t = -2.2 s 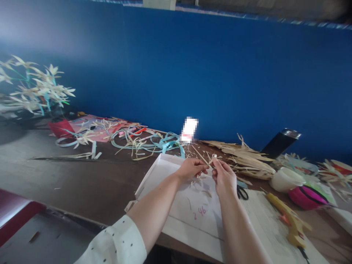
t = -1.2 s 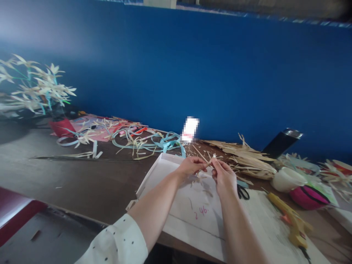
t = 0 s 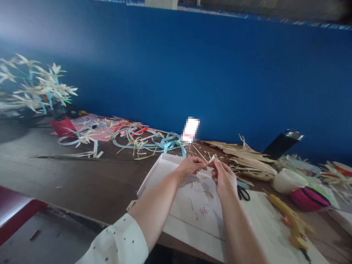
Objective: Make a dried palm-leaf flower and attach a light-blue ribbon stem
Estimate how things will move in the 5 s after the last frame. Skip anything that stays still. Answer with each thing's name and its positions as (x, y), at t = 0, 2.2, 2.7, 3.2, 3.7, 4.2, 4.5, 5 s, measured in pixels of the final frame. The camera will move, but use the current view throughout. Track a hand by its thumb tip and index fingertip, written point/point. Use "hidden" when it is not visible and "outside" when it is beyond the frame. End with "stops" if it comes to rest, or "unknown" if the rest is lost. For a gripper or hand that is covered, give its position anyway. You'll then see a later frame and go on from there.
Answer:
yellow hot glue gun: (293, 221) (316, 206) outside (308, 169) (250, 145) (221, 156) stops
dried palm-leaf flower piece: (211, 160) (210, 160) (210, 160) (208, 159) (204, 156) (199, 152) (196, 149) (194, 148)
left hand: (208, 164)/(206, 166) (207, 164)/(204, 165) (207, 165)/(205, 166) (207, 163)/(204, 165) (204, 159)/(201, 161) (199, 154)/(197, 157) (196, 152)/(195, 155) (193, 150)/(193, 154)
right hand: (215, 159)/(213, 162) (310, 222)/(315, 231) (333, 209)/(340, 213) unknown

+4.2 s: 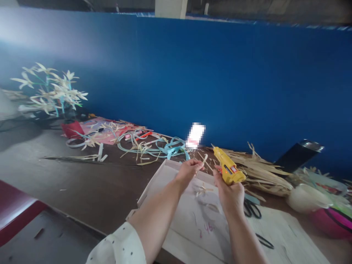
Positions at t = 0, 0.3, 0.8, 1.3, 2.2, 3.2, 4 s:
yellow hot glue gun: (228, 166) (229, 166) (226, 167) (222, 167) (216, 168) stops
dried palm-leaf flower piece: (204, 160) (202, 157) (199, 155) stops
left hand: (204, 163)/(202, 165) (201, 161)/(200, 163) (198, 158)/(198, 162) (196, 157)/(196, 160) stops

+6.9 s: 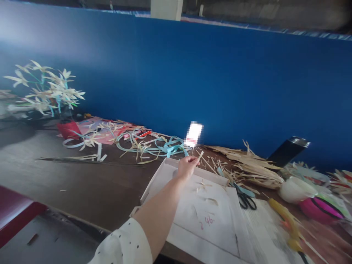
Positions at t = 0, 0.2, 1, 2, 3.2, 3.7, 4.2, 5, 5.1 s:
dried palm-leaf flower piece: (200, 155) (199, 155) (200, 154) (204, 157) (205, 157) (206, 159) stops
left hand: (198, 159)/(198, 161) (198, 158)/(197, 160) (198, 157)/(199, 160) (201, 160)/(202, 162) (203, 161)/(203, 163) (205, 162)/(203, 164) (205, 164)/(203, 164) stops

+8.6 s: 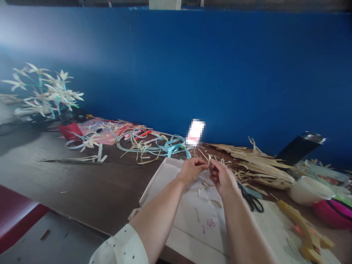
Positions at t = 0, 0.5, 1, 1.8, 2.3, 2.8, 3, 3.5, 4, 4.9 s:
dried palm-leaf flower piece: (210, 161) (210, 157) (208, 156) (201, 155) (201, 155) (201, 155) (201, 155) (208, 159) (213, 163) (214, 163)
small dried palm-leaf petal: (200, 191) (200, 191) (200, 191) (200, 191) (200, 191) (198, 193) (205, 182) (220, 172) (225, 168) (221, 171)
left hand: (209, 166)/(207, 165) (208, 163)/(210, 163) (206, 161)/(207, 161) (201, 160)/(201, 159) (202, 160)/(201, 160) (202, 160)/(201, 160) (203, 160)/(202, 159) (209, 164)/(207, 163) (213, 171)/(210, 167) (213, 170)/(211, 168)
right hand: (211, 160)/(211, 162) (211, 160)/(213, 164) (209, 160)/(209, 162) (216, 159)/(215, 159) (206, 188)/(202, 187) (201, 192)/(199, 192) (209, 181)/(207, 180) (224, 176)/(222, 170) (228, 174)/(226, 168) (220, 173)/(220, 174)

